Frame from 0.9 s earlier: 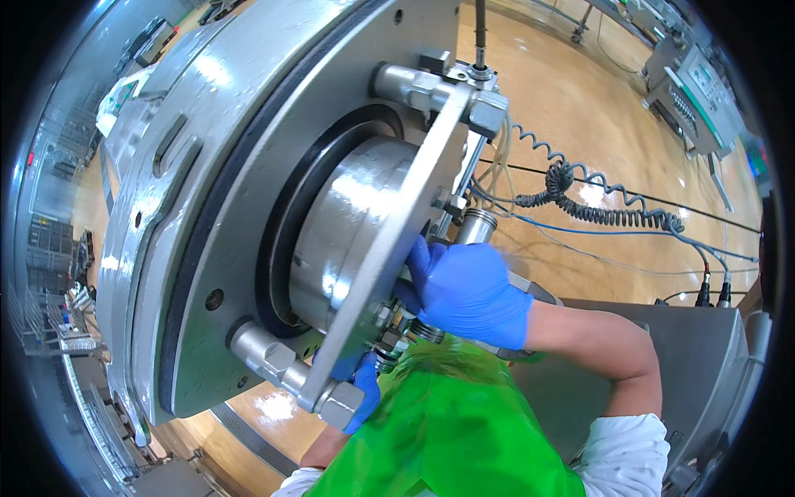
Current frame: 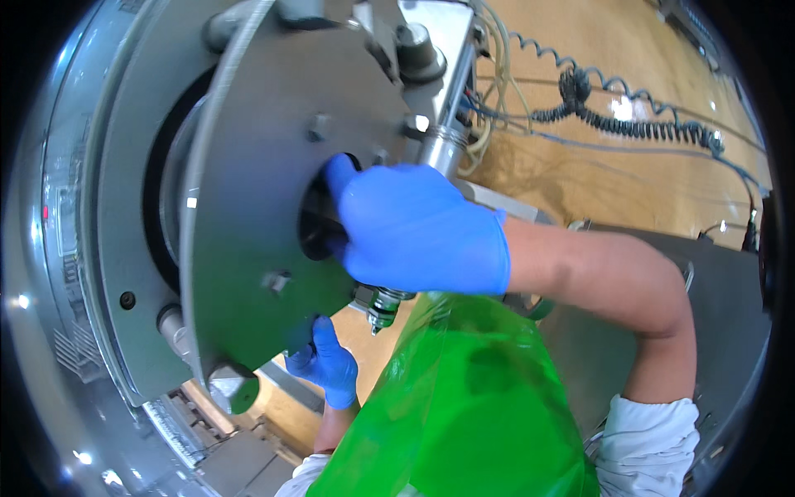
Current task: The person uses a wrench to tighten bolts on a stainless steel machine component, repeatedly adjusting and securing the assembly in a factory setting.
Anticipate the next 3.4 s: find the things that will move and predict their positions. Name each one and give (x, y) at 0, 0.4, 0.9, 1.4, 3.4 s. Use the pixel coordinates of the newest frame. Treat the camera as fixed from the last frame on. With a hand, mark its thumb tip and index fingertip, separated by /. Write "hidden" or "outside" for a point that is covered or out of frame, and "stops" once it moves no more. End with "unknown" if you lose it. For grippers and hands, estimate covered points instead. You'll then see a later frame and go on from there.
left hand: (316, 314)/(311, 304) (377, 304)/(373, 290) (390, 309)/(376, 292) (402, 308)/(372, 285) (364, 302)/(342, 284)
right hand: (345, 242)/(363, 198) (340, 216)/(343, 189) (406, 238)/(399, 202) (404, 205)/(405, 174) (391, 219)/(376, 176)

